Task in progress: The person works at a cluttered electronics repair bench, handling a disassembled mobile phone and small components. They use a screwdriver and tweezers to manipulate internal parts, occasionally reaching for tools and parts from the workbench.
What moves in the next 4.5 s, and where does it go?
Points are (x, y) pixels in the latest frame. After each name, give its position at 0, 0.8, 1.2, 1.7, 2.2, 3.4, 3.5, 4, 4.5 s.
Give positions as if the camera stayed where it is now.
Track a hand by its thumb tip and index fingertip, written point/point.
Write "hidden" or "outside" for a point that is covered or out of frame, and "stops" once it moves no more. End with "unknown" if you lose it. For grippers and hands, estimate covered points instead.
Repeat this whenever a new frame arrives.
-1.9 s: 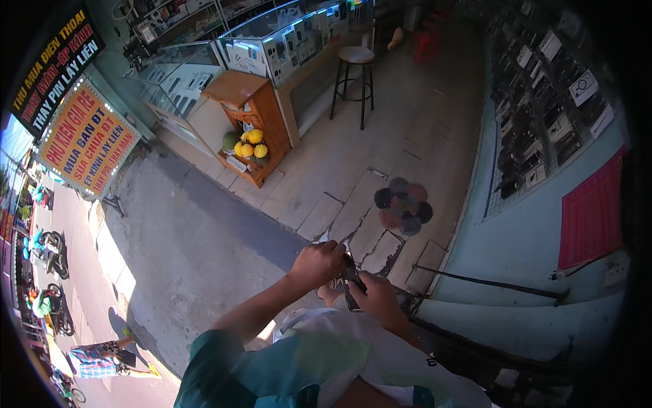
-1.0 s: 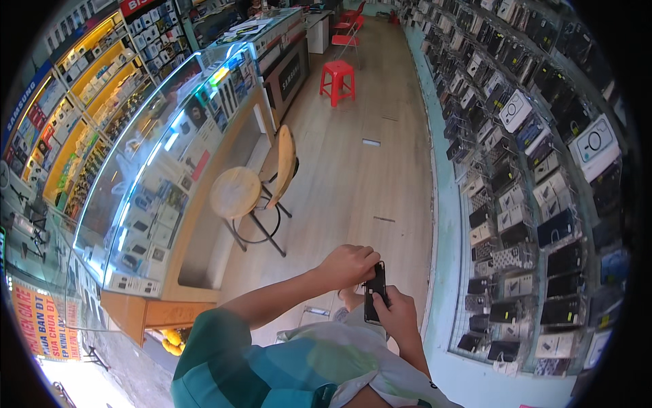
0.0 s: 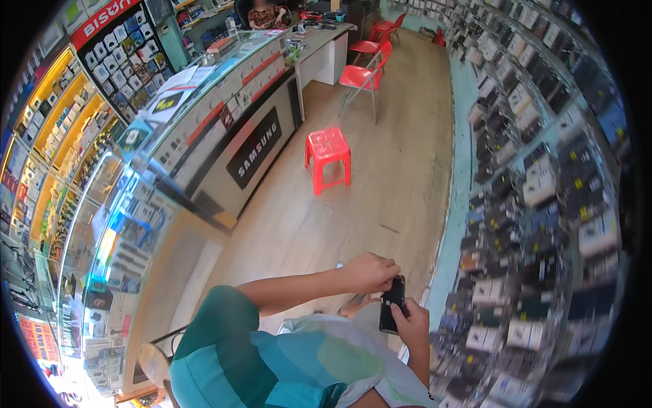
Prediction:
black phone screen assembly: (392, 303) (430, 93) (439, 62) (427, 31) (439, 23) (414, 2) (412, 1) outside outside
left hand: (388, 281)/(388, 275) (422, 90)/(419, 86) (435, 58)/(433, 55) (419, 29)/(418, 31) (438, 21)/(439, 23) (413, 0)/(413, 2) outside/(411, 1) outside outside
right hand: (393, 305)/(398, 308) (431, 90)/(433, 93) (440, 63)/(443, 65) (429, 29)/(429, 31) (439, 23)/(439, 23) (415, 2)/(415, 3) (413, 1)/(413, 2) outside outside

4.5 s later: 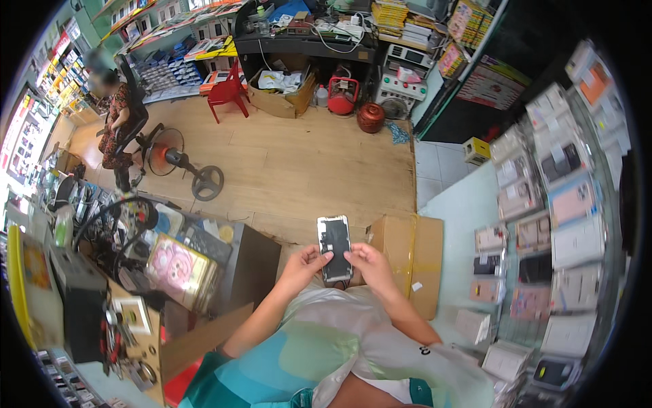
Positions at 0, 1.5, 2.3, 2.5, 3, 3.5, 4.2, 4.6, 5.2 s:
black phone screen assembly: (334, 248) (306, 21) (305, 19) stops
left hand: (327, 254)/(327, 254) (239, 54)/(238, 57) (223, 25)/(221, 29) (223, 29)/(222, 33) (222, 23)/(220, 26) outside outside stops
right hand: (346, 253)/(342, 248) (311, 23)/(313, 25) (315, 24)/(317, 25) (316, 24)/(318, 26) (314, 26)/(318, 26) (320, 30)/(325, 32) (306, 37)/(311, 38) (301, 47)/(305, 49) (297, 41)/(301, 41)

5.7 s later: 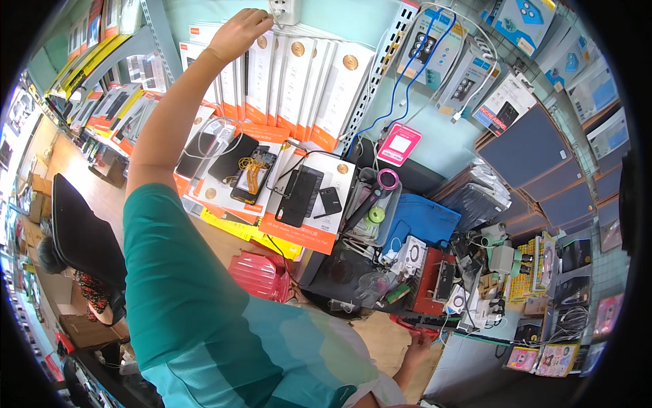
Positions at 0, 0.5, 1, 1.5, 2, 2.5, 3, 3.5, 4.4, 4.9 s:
glass with reddish drink: (341, 270) (341, 270) (341, 270) (341, 270) (341, 270) (341, 270) (338, 264) (335, 319) (461, 403) (499, 396)
clear glass mug: (373, 286) (373, 286) (373, 286) (373, 286) (373, 286) (373, 286) (373, 286) (378, 324) outside outside
left hand: (256, 28)/(271, 20) (240, 18)/(255, 10) unknown
right hand: (415, 335)/(420, 331) (422, 335)/(429, 329) (429, 343)/(438, 340) (465, 325)/(479, 313) (469, 321)/(481, 310) (391, 323)/(388, 316) (348, 282)/(341, 285) (365, 334)/(359, 339) outside outside

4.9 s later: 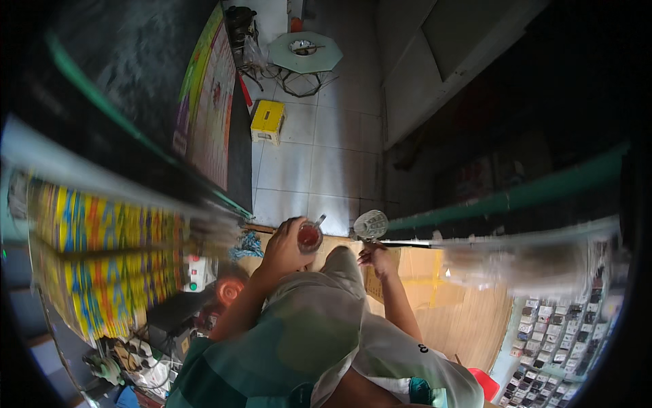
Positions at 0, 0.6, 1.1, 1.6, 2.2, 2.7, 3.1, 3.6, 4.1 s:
glass with reddish drink: (309, 237) (307, 101) (324, 73) (330, 71) (330, 66) (325, 61) hidden hidden hidden
clear glass mug: (371, 225) (378, 95) (358, 51) (333, 46) (326, 47) hidden hidden hidden hidden
left hand: (314, 254)/(303, 221) (313, 105)/(303, 87) (324, 73)/(319, 61) (331, 70)/(324, 62) (332, 64)/(319, 57) (347, 93)/(336, 100) (362, 160)/(366, 160) (396, 172)/(395, 173) (376, 261)/(374, 260)
right hand: (367, 241)/(362, 251) (375, 110)/(374, 116) (361, 61)/(361, 67) (338, 52)/(340, 58) (329, 54)/(331, 58) (354, 57)/(361, 60) (302, 89)/(307, 88) (378, 143)/(391, 153) outside

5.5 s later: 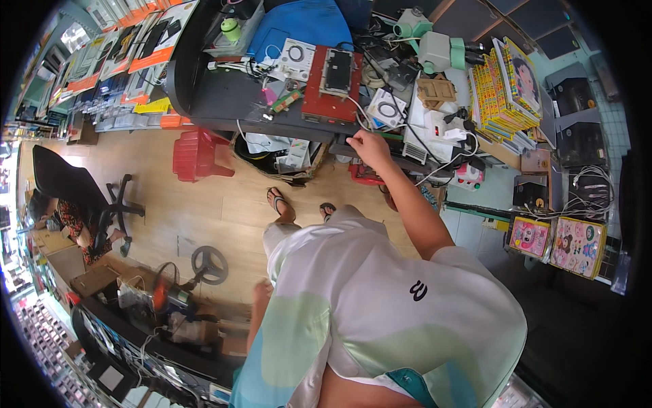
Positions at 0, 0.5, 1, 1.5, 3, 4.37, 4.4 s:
left hand: (259, 278)/(263, 278) (205, 212)/(208, 210) (243, 240)/(245, 241) (244, 225)/(247, 225) (198, 287)/(202, 285) (140, 288)/(144, 287) (134, 291)/(138, 291)
right hand: (348, 140)/(357, 141) (338, 129)/(356, 141) (344, 90)/(362, 85) (324, 87)/(352, 68) (140, 226)/(139, 208) (91, 248)/(95, 241) (91, 250)/(95, 243)

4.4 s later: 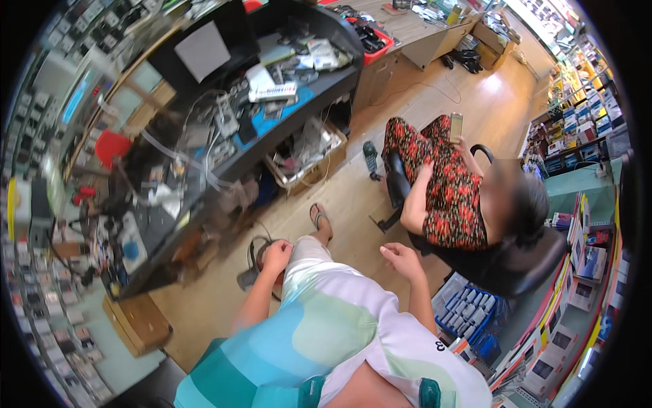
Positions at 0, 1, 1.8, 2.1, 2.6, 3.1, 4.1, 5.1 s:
smartphone on white stand: hidden outside (402, 6) (401, 8) (411, 9) (399, 52) (269, 381) outside
left hand: (290, 242)/(288, 244) (349, 17)/(346, 18) (346, 23)/(347, 19) (347, 23)/(347, 19) (355, 24)/(350, 25) (335, 123)/(331, 131) (358, 318)/(362, 315) (350, 335)/(344, 327)
right hand: (382, 247)/(386, 247) (408, 15)/(409, 17) (402, 4)/(401, 5) (401, 4)/(401, 6) (411, 1)/(412, 4) outside (253, 388)/(253, 386) outside

